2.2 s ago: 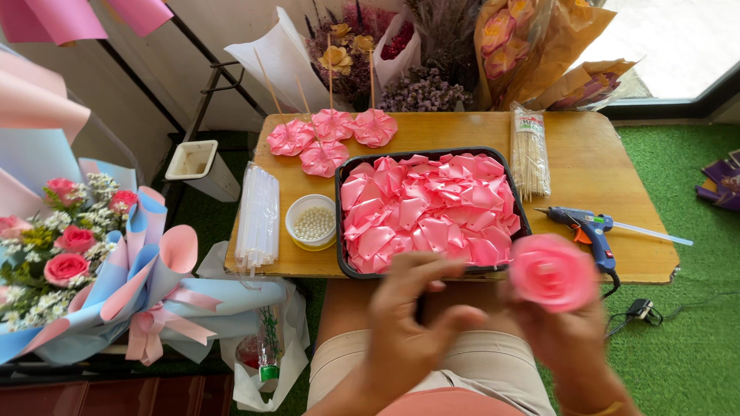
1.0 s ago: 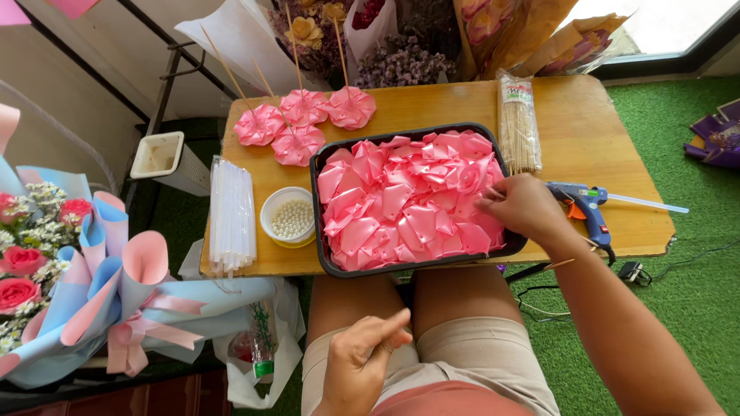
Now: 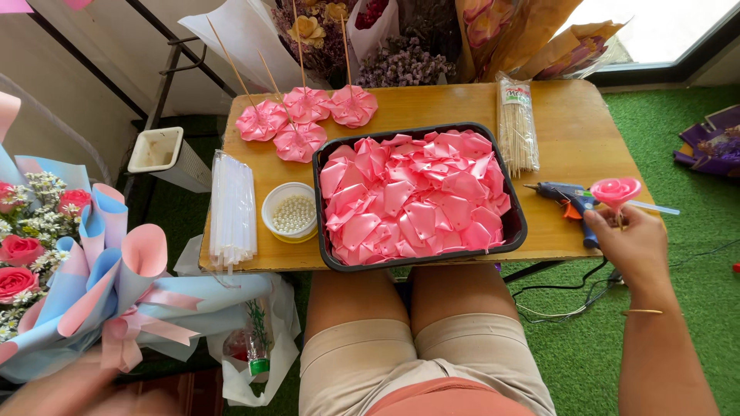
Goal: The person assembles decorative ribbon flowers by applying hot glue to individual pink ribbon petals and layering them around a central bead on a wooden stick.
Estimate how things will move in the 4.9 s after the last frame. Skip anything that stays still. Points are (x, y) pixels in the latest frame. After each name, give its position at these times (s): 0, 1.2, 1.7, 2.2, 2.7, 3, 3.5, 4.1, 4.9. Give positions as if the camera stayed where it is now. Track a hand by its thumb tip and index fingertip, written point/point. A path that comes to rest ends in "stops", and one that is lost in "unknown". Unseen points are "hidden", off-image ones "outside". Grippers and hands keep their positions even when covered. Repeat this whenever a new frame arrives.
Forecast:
pink ribbon rose with pearl center on a stick: (615, 191) (643, 182) (655, 192) (645, 196) (592, 222) (578, 227) (581, 224) (599, 212) (614, 191)
blue hot glue gun: (575, 201) (601, 187) (607, 189) (598, 189) (552, 204) (536, 205) (536, 204) (551, 191) (590, 193)
pink ribbon petal: hidden hidden hidden hidden (467, 187) (468, 187) (468, 190) (470, 198) (461, 202)
right hand: (587, 214)/(594, 219) (597, 217)/(606, 213) (588, 223)/(603, 216) (572, 222)/(595, 215) (543, 242)/(585, 208) (544, 243)/(583, 218) (551, 239)/(579, 212) (564, 229)/(592, 206) (576, 220)/(606, 223)

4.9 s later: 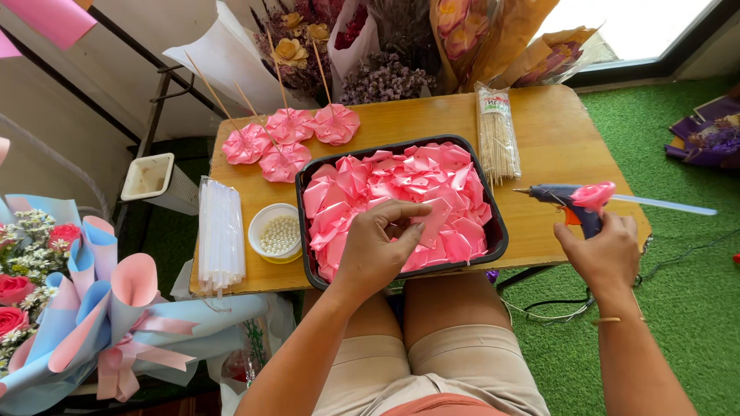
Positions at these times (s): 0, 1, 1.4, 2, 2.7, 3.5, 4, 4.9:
pink ribbon rose with pearl center on a stick: (593, 195) (550, 244) (523, 270) (492, 290) (484, 292) (487, 305) (469, 291) (525, 243)
blue hot glue gun: (567, 200) (553, 213) stops
pink ribbon petal: (434, 218) (404, 271) (439, 267) (444, 290) (438, 287) hidden hidden hidden
left hand: (423, 226)/(433, 209) (399, 269)/(406, 246) (427, 277)/(443, 249) (442, 303)/(447, 251) (448, 315)/(451, 249) (466, 329)/(431, 237) (456, 313)/(425, 236) (380, 324)/(375, 270)
right hand: (558, 227)/(588, 227) (549, 269)/(545, 248) (508, 304)/(502, 250) (493, 307)/(481, 252) (498, 307)/(492, 287) (497, 322)/(495, 283) (472, 316)/(464, 279) (513, 271)/(514, 239)

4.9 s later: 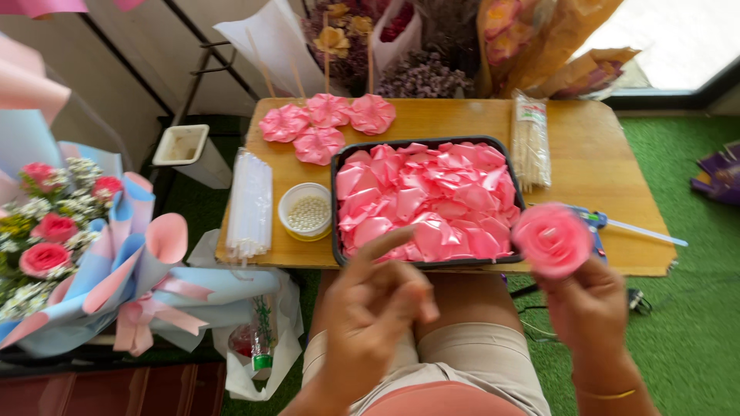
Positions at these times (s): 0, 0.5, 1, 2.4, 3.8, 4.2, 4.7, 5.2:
pink ribbon rose with pearl center on a stick: (553, 240) (666, 214) (624, 220) (587, 228) (672, 211) (631, 245) (632, 252) (635, 238)
blue hot glue gun: (593, 224) (593, 224) (593, 224) (593, 224) (618, 203) (566, 216) (561, 221) (568, 208)
pink ribbon petal: hidden hidden hidden hidden (481, 195) (476, 205) (475, 205) (476, 212)
left hand: (421, 286)/(419, 239) (462, 338)/(466, 350) (594, 287)/(599, 258) (530, 254)/(531, 248) (475, 199)/(474, 183) (470, 205)/(474, 191) (470, 206)/(475, 192) (468, 215)/(474, 203)
right hand: (538, 266)/(542, 236) (648, 231)/(653, 228) (630, 231)/(637, 227) (562, 242)/(535, 263) (610, 243)/(622, 233) (564, 250)/(611, 238) (566, 256)/(605, 258) (571, 241)/(604, 252)

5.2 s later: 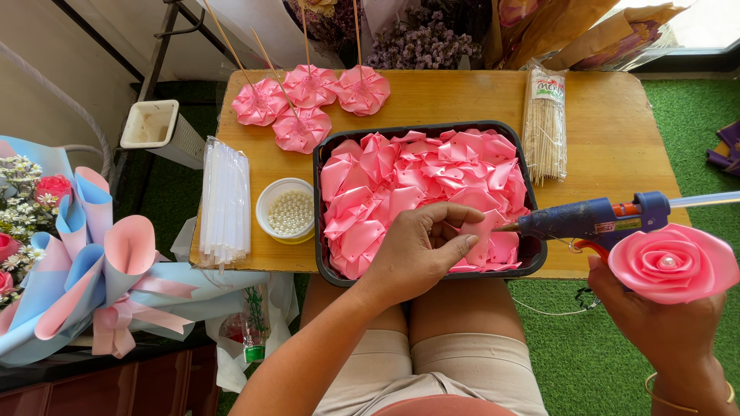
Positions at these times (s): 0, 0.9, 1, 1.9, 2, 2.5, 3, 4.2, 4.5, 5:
pink ribbon rose with pearl center on a stick: (673, 263) (621, 214) (622, 212) (622, 311) (607, 307) (600, 337) (590, 337) (555, 314) (542, 301) (530, 290)
pink ribbon petal: (484, 236) (480, 241) (479, 239) (540, 292) (540, 297) (545, 328) (541, 322) hidden hidden hidden
left hand: (475, 240)/(482, 223) (469, 245)/(479, 217) (468, 243)/(476, 218) (531, 305)/(558, 267) (532, 310)/(559, 270) (547, 342)/(586, 297) (554, 355)/(573, 281) (540, 339)/(551, 268) (522, 354)/(518, 241) (521, 311)/(503, 233)
right hand: (593, 259)/(631, 274) (590, 240)/(612, 246) (585, 235)/(609, 243) (578, 331)/(580, 314) (564, 328)/(571, 287) (550, 332)/(553, 303) (550, 338)/(547, 323) (548, 326)/(531, 291) (537, 321)/(528, 302) (521, 308)/(515, 290)

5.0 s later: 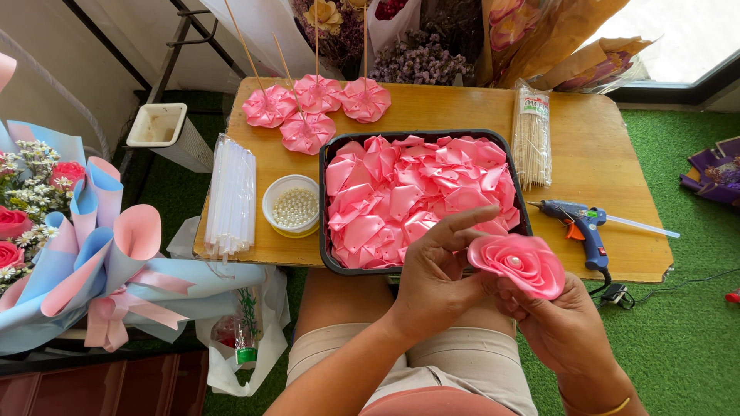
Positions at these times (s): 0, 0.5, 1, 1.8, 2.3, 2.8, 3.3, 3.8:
pink ribbon rose with pearl center on a stick: (517, 266) (516, 233) (521, 241) (547, 294) (565, 285) (669, 234) (655, 186) (647, 227)
left hand: (509, 277)/(493, 212) (507, 280)/(486, 246) (479, 299)/(468, 308) (524, 308)/(511, 264) (463, 323)/(449, 258) (331, 266)/(340, 270) (397, 215)/(393, 238) (376, 151)/(373, 168)
right hand: (509, 287)/(504, 272) (517, 268)/(505, 249) (515, 277)/(506, 284) (525, 313)/(536, 274) (547, 308)/(563, 270) (610, 255)/(620, 267) (621, 206)/(621, 230) (608, 236)/(620, 257)

